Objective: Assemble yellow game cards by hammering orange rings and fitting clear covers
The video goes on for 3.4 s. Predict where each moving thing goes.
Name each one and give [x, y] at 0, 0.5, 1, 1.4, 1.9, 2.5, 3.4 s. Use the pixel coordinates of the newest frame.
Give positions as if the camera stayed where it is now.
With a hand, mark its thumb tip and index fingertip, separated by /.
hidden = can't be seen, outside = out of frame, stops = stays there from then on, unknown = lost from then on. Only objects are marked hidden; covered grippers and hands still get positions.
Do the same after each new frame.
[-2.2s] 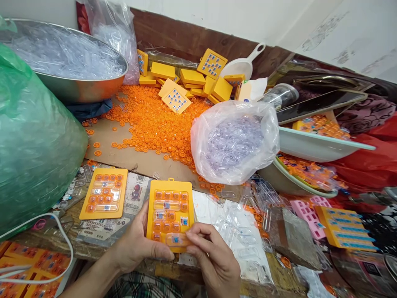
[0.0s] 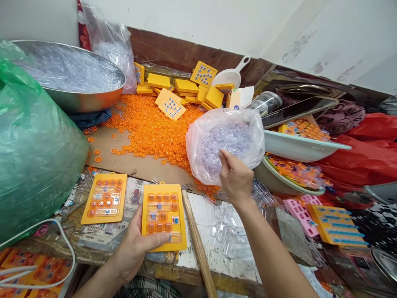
yellow game card with orange rings and clear covers: [163, 217] [159, 211] [160, 219] [151, 219] [134, 215] [140, 215] [136, 213]
small clear plastic cover: hidden [176, 213] [175, 222] [167, 222] [155, 217] [159, 222] [150, 215]
left hand: [170, 233]/[161, 205] [169, 225]/[152, 201] [165, 234]/[144, 207] [151, 237]/[134, 214] [141, 229]/[125, 212] [145, 229]/[129, 205] [138, 227]/[123, 201]
right hand: [220, 156]/[215, 150] [177, 214]/[177, 208] [174, 221]/[182, 204] [163, 222]/[165, 200] [154, 221]/[163, 216] [161, 227]/[169, 218] [146, 213]/[161, 207]

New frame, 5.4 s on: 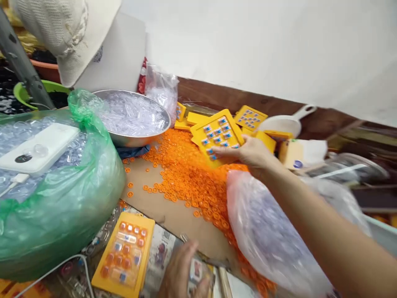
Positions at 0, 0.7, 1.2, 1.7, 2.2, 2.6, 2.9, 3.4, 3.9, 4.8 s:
yellow game card with blue squares: [217, 135] outside outside stops
small hammer with wooden handle: [225, 283] [225, 283] [225, 283] outside outside outside outside outside outside outside
left hand: [199, 274]/[188, 239] outside/[172, 276] [180, 250]/[190, 245] [196, 224]/[201, 223] [199, 242]/[203, 234] outside outside [210, 297]/[215, 283] outside/[217, 297] outside/[215, 276]
right hand: [211, 150]/[217, 145] outside/[181, 282] outside outside outside outside outside outside outside outside

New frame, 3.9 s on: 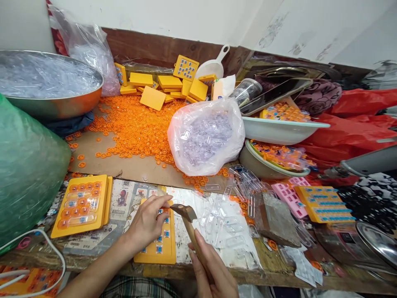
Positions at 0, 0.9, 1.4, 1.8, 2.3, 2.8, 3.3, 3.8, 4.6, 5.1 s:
small hammer with wooden handle: [193, 237] [194, 241] [186, 232] [183, 232] [178, 231] [198, 231] [183, 229] [171, 223] [218, 239] [208, 234]
left hand: [165, 211]/[171, 197] [162, 201]/[168, 186] [165, 175]/[171, 174] [157, 206]/[162, 194] [157, 206]/[161, 190] [163, 164]/[168, 165] [151, 205]/[159, 189] [149, 206]/[154, 182] [194, 190]/[202, 193] [162, 177]/[167, 183]
right hand: [196, 255]/[197, 230] [192, 254]/[194, 228] [171, 249]/[190, 219] [188, 246]/[188, 219] [185, 244]/[179, 218] [195, 237]/[201, 217] [183, 240]/[185, 217] [182, 241]/[176, 216] [207, 238]/[228, 226] [201, 234]/[215, 221]

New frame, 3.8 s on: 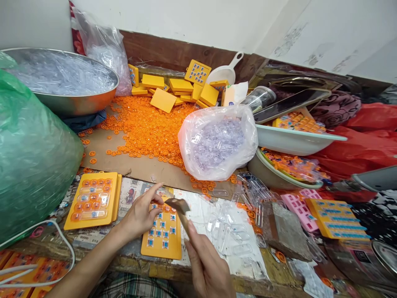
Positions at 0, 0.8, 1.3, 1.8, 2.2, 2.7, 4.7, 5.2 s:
small hammer with wooden handle: [187, 227] [227, 246] [217, 239] [203, 237] [181, 230] [177, 228] hidden [205, 239]
small orange ring: hidden hidden hidden [154, 194] [154, 207] stops
left hand: [156, 208]/[163, 184] [201, 195]/[209, 199] [169, 180]/[174, 186] [153, 195]/[159, 182] [149, 208]/[159, 192] [151, 207]/[157, 187] [172, 167]/[179, 169] [167, 175]/[171, 179]
right hand: [190, 245]/[186, 220] [216, 245]/[235, 235] [210, 240]/[222, 228] [197, 248]/[199, 225] [184, 245]/[179, 219] [181, 242]/[178, 218] unknown

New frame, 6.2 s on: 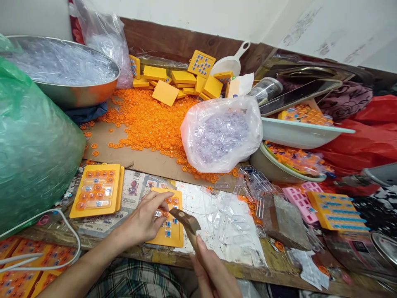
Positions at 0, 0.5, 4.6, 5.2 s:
small hammer with wooden handle: [195, 240] [210, 229] hidden hidden
left hand: [160, 215]/[172, 194] [182, 174]/[189, 176] unknown
right hand: [195, 260]/[192, 234] [204, 235]/[214, 220] unknown

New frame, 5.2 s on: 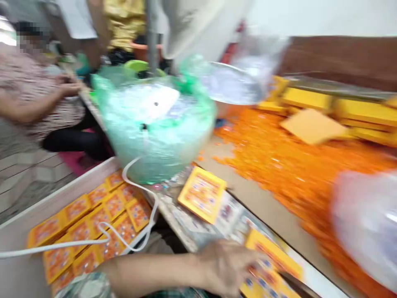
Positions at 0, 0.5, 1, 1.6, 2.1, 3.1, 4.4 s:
left hand: [260, 282]/[274, 269] [249, 283]/[275, 266] [296, 256]/[303, 260] [281, 233]/[291, 240] [278, 240]/[285, 251] [305, 283]/[317, 288] outside

